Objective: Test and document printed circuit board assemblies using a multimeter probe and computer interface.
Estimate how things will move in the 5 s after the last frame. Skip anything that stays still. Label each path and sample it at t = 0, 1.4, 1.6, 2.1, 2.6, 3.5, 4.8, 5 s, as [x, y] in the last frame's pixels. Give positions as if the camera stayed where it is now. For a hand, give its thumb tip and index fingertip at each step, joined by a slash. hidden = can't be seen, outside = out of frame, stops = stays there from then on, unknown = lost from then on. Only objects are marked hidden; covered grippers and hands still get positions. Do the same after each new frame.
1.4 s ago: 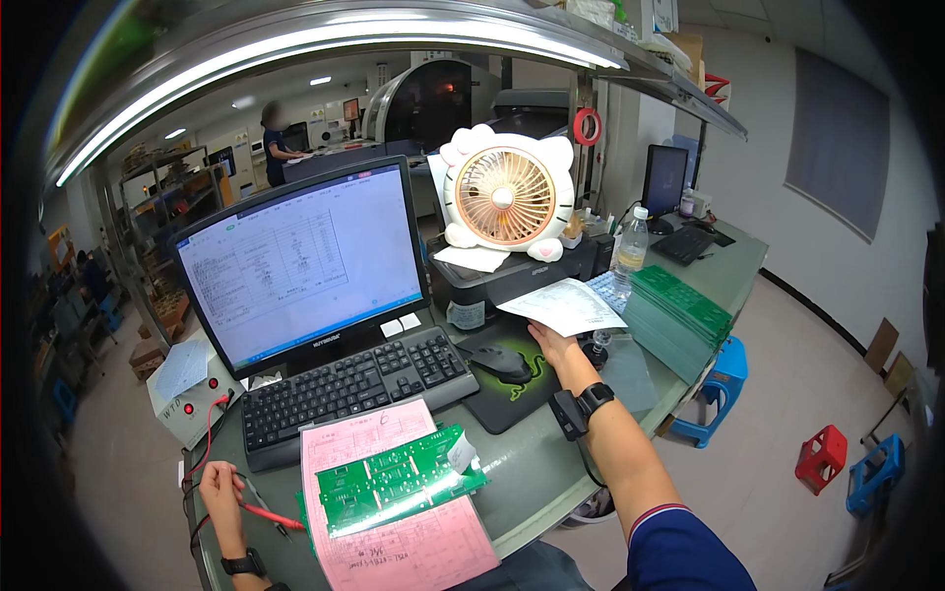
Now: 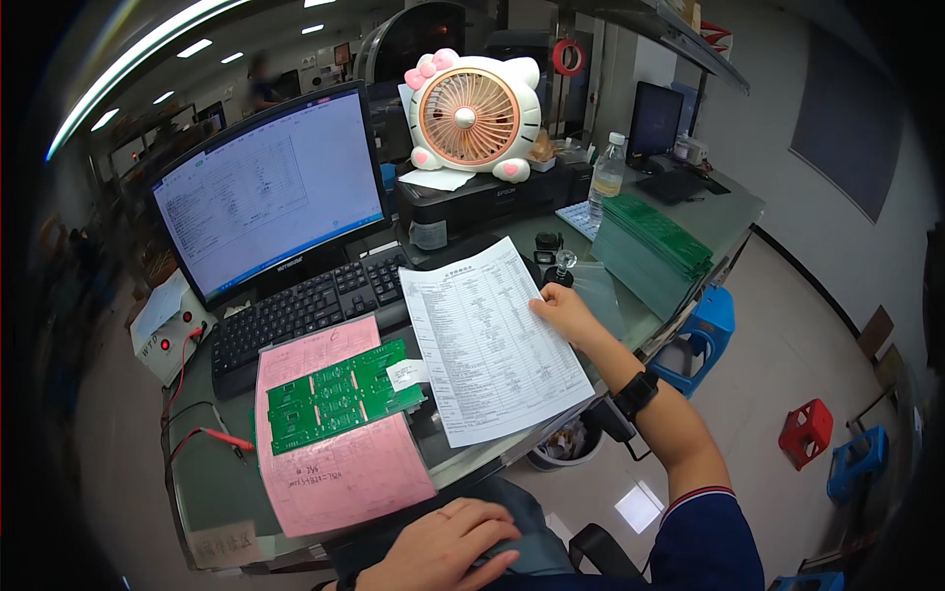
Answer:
red and black stamp with clear handle: [560, 272] [559, 447] [567, 468] [634, 373] [606, 367] [571, 368] [604, 343] [580, 410]
black round stamp cap: [555, 282] [533, 462] [541, 480] [539, 498] [537, 459] stops
left hand: [515, 558]/[516, 529] [562, 488]/[533, 437] [571, 502]/[544, 453] [544, 510]/[562, 511] [555, 478]/[524, 440] [556, 477]/[523, 445] [553, 479]/[525, 439] [559, 485]/[535, 443]
right hand: [529, 304]/[533, 308] [559, 451]/[562, 424] [564, 472]/[573, 444] [647, 346]/[627, 353] [621, 338]/[610, 338] [562, 349]/[576, 347] [598, 322]/[611, 324] [572, 384]/[585, 380]

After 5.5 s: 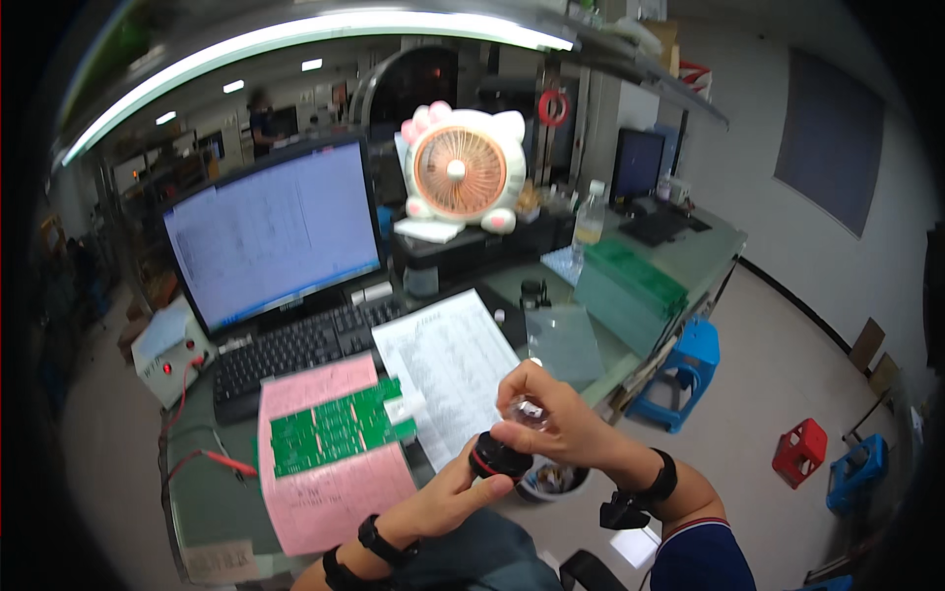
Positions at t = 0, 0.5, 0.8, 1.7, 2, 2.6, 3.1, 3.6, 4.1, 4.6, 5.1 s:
white printed report sheet: [447, 369] [447, 369] [447, 369] [447, 369] [447, 369] [447, 369] [447, 369] [501, 434] [502, 420] [493, 419] [493, 426]
red and black stamp with clear handle: [511, 440] [528, 137] [612, 20] [598, 16] [597, 19] hidden hidden hidden hidden hidden hidden
black round stamp cap: [490, 467] [511, 154] [600, 24] [591, 24] [593, 29] hidden hidden hidden hidden hidden hidden
left hand: [509, 478]/[513, 445] [472, 240]/[516, 247] [426, 258]/[438, 254] [271, 324]/[284, 318] [250, 347]/[264, 346] [338, 386]/[349, 376] [454, 553]/[467, 531] [487, 513]/[489, 473] [528, 510]/[514, 447] [530, 488]/[522, 431] [534, 501]/[531, 446]
right hand: [496, 436]/[501, 401] [541, 187]/[537, 137] [607, 36]/[614, 19] [603, 21]/[601, 16] [606, 28]/[605, 25] [595, 43]/[591, 33] [538, 404]/[519, 369] [593, 451]/[574, 443] [556, 395]/[558, 392] [550, 398]/[548, 381] [549, 402]/[549, 397]

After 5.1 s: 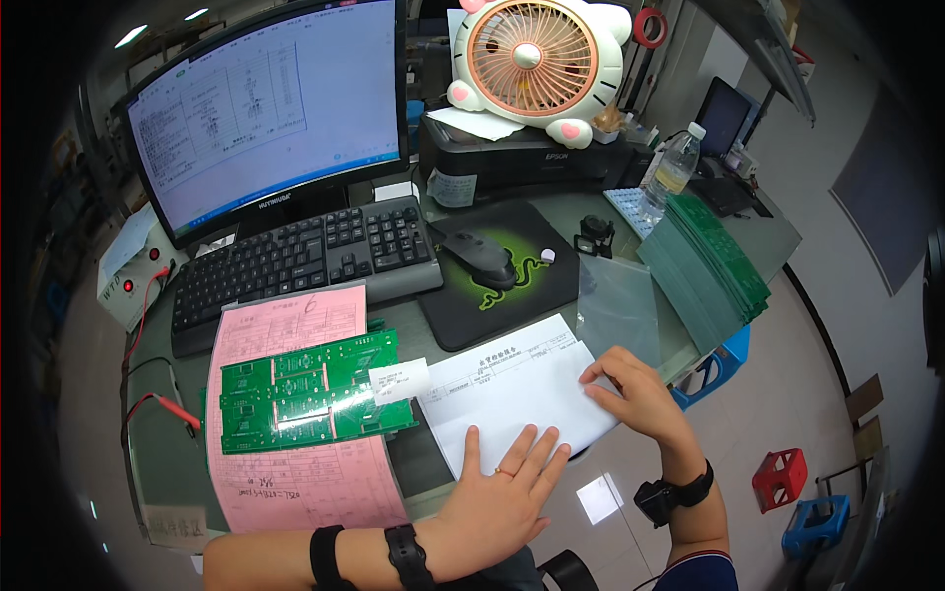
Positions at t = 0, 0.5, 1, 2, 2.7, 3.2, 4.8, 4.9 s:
white printed report sheet: [512, 394] [513, 397] [519, 397] [520, 395] [517, 388] [509, 386] [392, 374] [394, 380]
left hand: [546, 516]/[561, 450] [543, 507]/[566, 447] [544, 503]/[570, 444] [543, 500]/[566, 438] [531, 515]/[549, 443] [526, 465]/[538, 441] [303, 454]/[383, 406] [296, 457]/[381, 406]
right hand: [594, 390]/[595, 382] [594, 388]/[592, 376] [598, 380]/[594, 365] [595, 375]/[594, 363] [548, 477]/[555, 437] [562, 472]/[574, 435] [443, 470]/[405, 456] [441, 473]/[399, 464]

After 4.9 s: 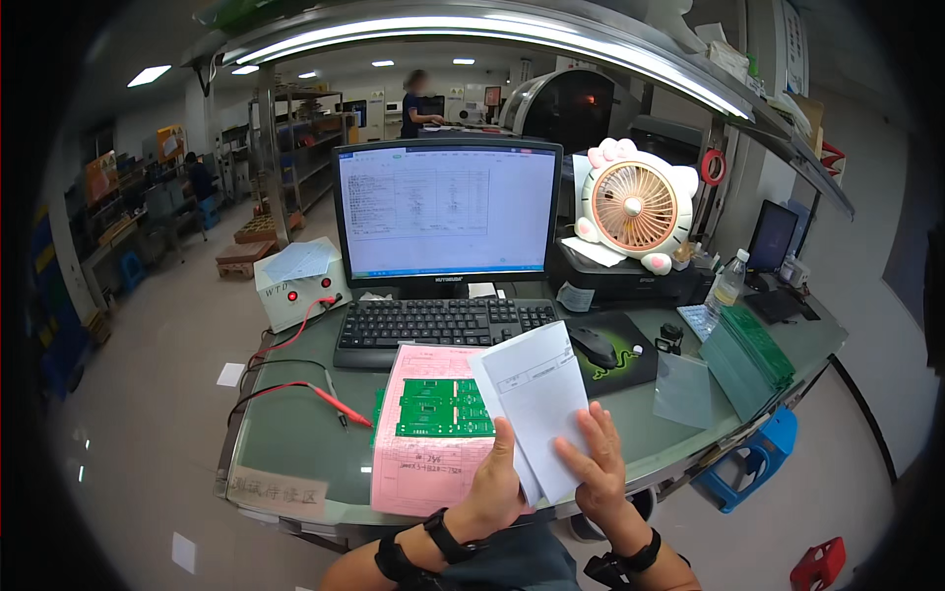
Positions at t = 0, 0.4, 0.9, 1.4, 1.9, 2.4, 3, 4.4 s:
white printed report sheet: [534, 414] [526, 409] [291, 425] [296, 430] [296, 432] [296, 433] [464, 424] [405, 398]
left hand: [508, 418]/[551, 407] [519, 445]/[530, 423] [282, 431]/[298, 408] [288, 441]/[302, 422] unknown
right hand: [577, 455]/[559, 439] [557, 465]/[542, 446] [589, 367]/[589, 335] [595, 362]/[590, 339] unknown

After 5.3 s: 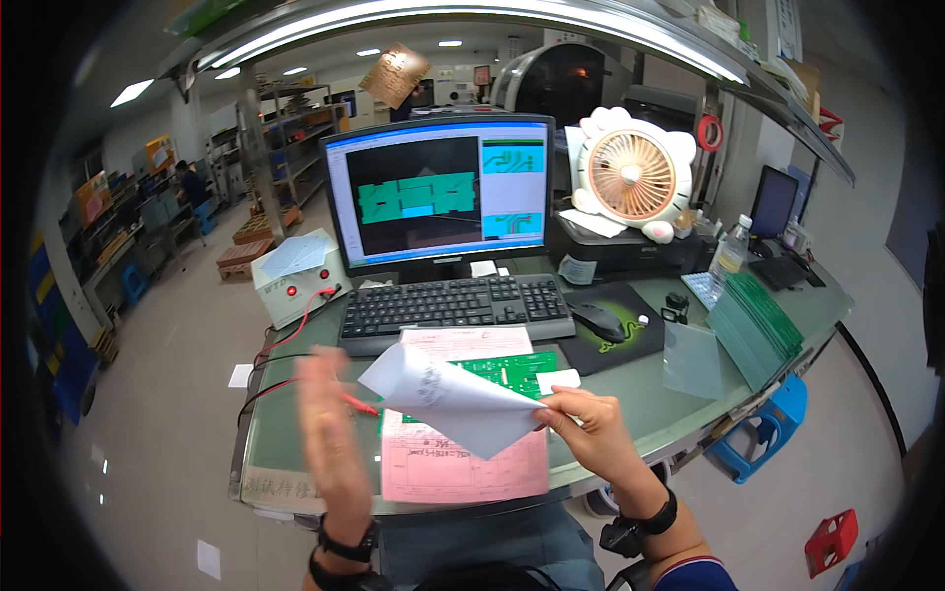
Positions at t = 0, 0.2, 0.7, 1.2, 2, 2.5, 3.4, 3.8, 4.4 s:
white printed report sheet: [455, 402] [352, 436] [544, 422] [600, 376] stops
clear plastic zip bag: [691, 361] [691, 361] [691, 361] [674, 368] [679, 374] [608, 441] [594, 457] [594, 453] [588, 501]
left hand: [370, 424]/[381, 384] [496, 446]/[485, 414] [456, 379]/[449, 380] [606, 454]/[622, 427] [652, 479]/[659, 465] [603, 461]/[600, 455] [579, 459]/[582, 470] [585, 464]/[586, 471] [577, 484]/[574, 495]
right hand: [531, 419]/[528, 415] [522, 437]/[520, 430] [617, 410]/[614, 412] [690, 336]/[694, 327] [687, 354]/[689, 356] [612, 466]/[619, 470] [596, 453]/[590, 467] [595, 454]/[588, 464] [588, 499]/[581, 501]

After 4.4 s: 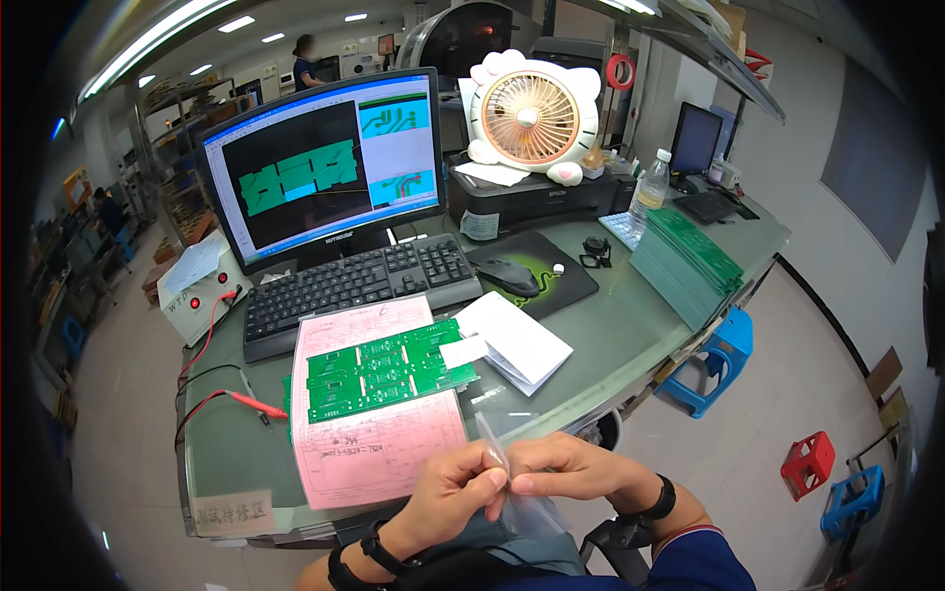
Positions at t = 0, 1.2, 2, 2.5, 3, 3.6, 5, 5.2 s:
white printed report sheet: [514, 340] [503, 348] [457, 454] [470, 317] [398, 386] [387, 457] [422, 461] [455, 449]
clear plastic zip bag: [517, 488] [366, 392] [351, 403] [406, 396] [367, 436] [344, 469] [386, 470] [427, 448]
left hand: [499, 471]/[499, 484] [403, 385]/[412, 402] [356, 384]/[373, 385] [307, 378]/[304, 355] [317, 384]/[373, 388] [298, 386]/[336, 363] [336, 438]/[323, 439] [319, 446]/[291, 440]
right hand: [512, 490]/[508, 490] [455, 396]/[459, 374] [464, 430]/[453, 418] [479, 389]/[451, 360] [420, 334]/[403, 294] [413, 388]/[391, 334] [443, 396]/[456, 389] [440, 371]/[445, 359]

